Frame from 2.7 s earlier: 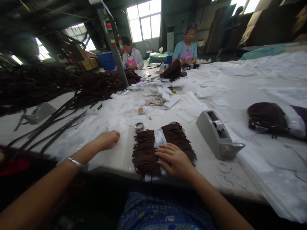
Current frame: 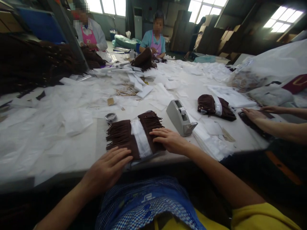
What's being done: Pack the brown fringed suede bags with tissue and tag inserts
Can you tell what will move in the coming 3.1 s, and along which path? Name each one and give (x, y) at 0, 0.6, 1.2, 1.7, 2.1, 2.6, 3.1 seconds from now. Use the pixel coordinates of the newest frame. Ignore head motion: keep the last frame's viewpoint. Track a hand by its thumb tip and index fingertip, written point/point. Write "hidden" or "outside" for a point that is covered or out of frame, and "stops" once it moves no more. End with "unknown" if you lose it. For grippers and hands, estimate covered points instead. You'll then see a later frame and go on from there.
brown fringed bag with white tissue band: (138, 136) (140, 136) (141, 135) (139, 136) (141, 135) (137, 137) (132, 133)
left hand: (114, 166)/(127, 159) (88, 160)/(94, 157) (129, 161)/(134, 153) (92, 165)/(106, 155) (119, 158)/(123, 151) (121, 164)/(126, 153) (121, 160)/(131, 147)
right hand: (165, 139)/(156, 140) (172, 137)/(168, 138) (175, 137)/(171, 138) (152, 156)/(146, 147) (149, 159)/(144, 151) (172, 147)/(165, 143) (153, 138)/(147, 132)

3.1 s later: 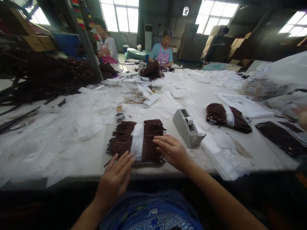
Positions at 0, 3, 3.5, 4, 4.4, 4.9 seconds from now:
brown fringed bag with white tissue band: (138, 141) (230, 108) stops
brown fringed bag with wrapped straps: (151, 70) (151, 70) (151, 70) (151, 66) (147, 35) (145, 76)
left hand: (126, 168)/(136, 155) (91, 95)/(93, 96) (124, 107)/(127, 108) (124, 107)/(126, 109) (122, 70)/(122, 68) (99, 87)/(111, 74)
right hand: (158, 148)/(152, 141) (143, 101)/(144, 106) (141, 67)/(146, 66) (149, 53)/(146, 55) outside (130, 28)/(123, 29)

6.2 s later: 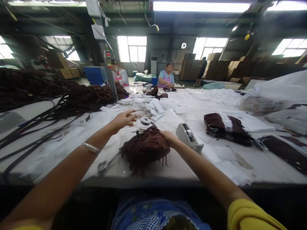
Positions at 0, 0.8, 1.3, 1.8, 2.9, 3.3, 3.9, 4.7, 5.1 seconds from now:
brown fringed bag with wrapped straps: (145, 146) (142, 152) (142, 150) (142, 151) (143, 151) (143, 152) (142, 152) (142, 154) (140, 153)
left hand: (140, 114)/(138, 111) (133, 158)/(126, 151) (128, 156)/(127, 155) (130, 157)/(128, 156) (132, 157)/(123, 145) (140, 154)/(136, 148) (139, 168)/(144, 158) (130, 170)/(135, 169) (126, 166)/(118, 159)
right hand: (158, 129)/(157, 134) (165, 157)/(161, 152) (165, 150)/(164, 151) (160, 159)/(163, 144) (163, 159)/(161, 156) (162, 158)/(159, 154) (158, 161)/(149, 158) (166, 157)/(159, 149) (163, 158)/(162, 153)

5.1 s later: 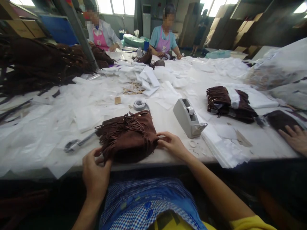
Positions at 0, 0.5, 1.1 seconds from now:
left hand: (111, 153)/(100, 146) (116, 145)/(110, 141) (112, 155)/(107, 149)

